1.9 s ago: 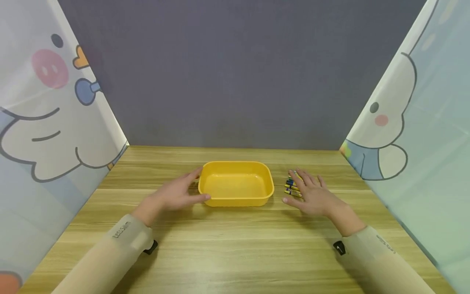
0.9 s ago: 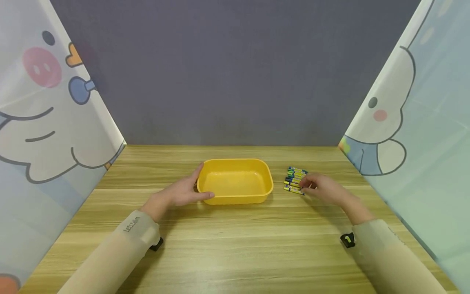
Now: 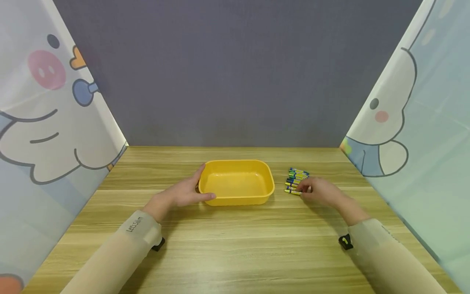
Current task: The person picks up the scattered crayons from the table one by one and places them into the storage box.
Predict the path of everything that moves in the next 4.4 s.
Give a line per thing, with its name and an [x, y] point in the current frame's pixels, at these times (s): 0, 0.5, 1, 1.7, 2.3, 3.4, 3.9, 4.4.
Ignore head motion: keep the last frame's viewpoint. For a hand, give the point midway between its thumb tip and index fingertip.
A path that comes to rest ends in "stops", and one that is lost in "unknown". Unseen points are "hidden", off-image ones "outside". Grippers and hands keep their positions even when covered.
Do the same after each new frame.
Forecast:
pale yellow crayon: [294, 192] [286, 178] [265, 169] [231, 171] [216, 171] [218, 177] stops
right hand: [302, 197] [294, 182] [271, 172] [234, 172] [218, 172] [220, 179] [220, 178] [219, 167]

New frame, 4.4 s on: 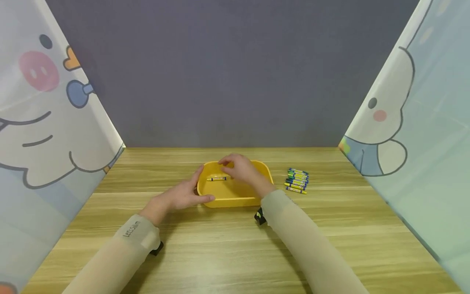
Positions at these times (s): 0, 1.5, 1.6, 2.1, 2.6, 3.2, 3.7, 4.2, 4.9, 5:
lavender gray crayon: [296, 190] [295, 191] [295, 191] [289, 175] [263, 169] [228, 176] [216, 182] stops
right hand: [218, 168] [300, 196] [300, 195] [293, 178] [266, 171] [229, 178] [216, 184] stops

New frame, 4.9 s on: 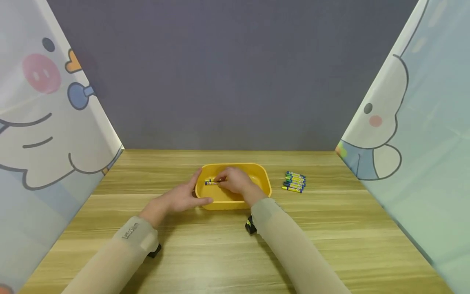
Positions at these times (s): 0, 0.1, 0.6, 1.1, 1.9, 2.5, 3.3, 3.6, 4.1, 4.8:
bright yellow crayon: [292, 189] [292, 189] [292, 189] [292, 189] [291, 189] [291, 191] [282, 175] [271, 169] [238, 168] [217, 179]
right hand: [214, 186] [214, 186] [213, 178] [252, 170] [297, 195] [297, 196] [289, 178] [277, 172] [242, 172] [217, 181]

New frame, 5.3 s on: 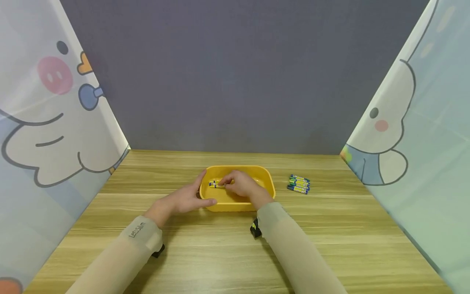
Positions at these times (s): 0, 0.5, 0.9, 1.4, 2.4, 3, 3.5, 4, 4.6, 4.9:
blue crayon: [297, 189] [297, 189] [297, 189] [297, 189] [297, 190] [297, 190] [297, 194] [290, 180] [261, 172] [242, 178]
right hand: [220, 189] [219, 188] [218, 189] [217, 181] [300, 189] [304, 195] [304, 198] [296, 184] [267, 176] [246, 181]

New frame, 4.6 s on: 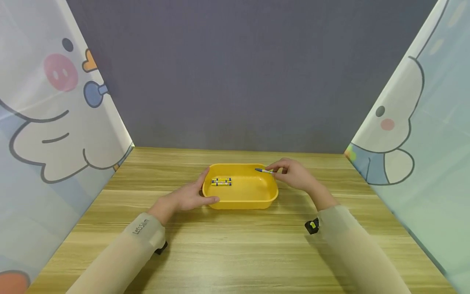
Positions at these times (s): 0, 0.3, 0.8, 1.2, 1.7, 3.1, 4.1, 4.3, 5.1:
blue crayon: [264, 171] [246, 177] [226, 180] [222, 185] stops
right hand: [270, 174] [249, 179] [227, 182] [224, 187] [222, 189] [256, 170] [308, 191] [308, 192] [302, 186]

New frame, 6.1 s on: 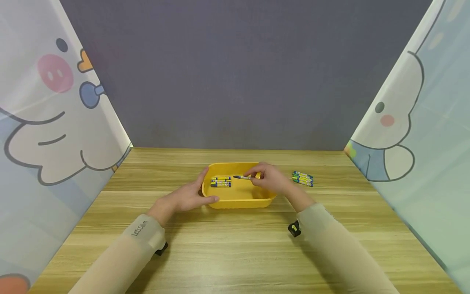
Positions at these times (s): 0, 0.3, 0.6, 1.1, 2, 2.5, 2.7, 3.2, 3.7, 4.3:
black crayon: [244, 177] [232, 182] [224, 185] [220, 188] stops
right hand: [247, 181] [234, 185] [222, 187] [220, 190] [219, 186] [241, 169] [266, 167] [301, 179] [311, 187] [311, 191]

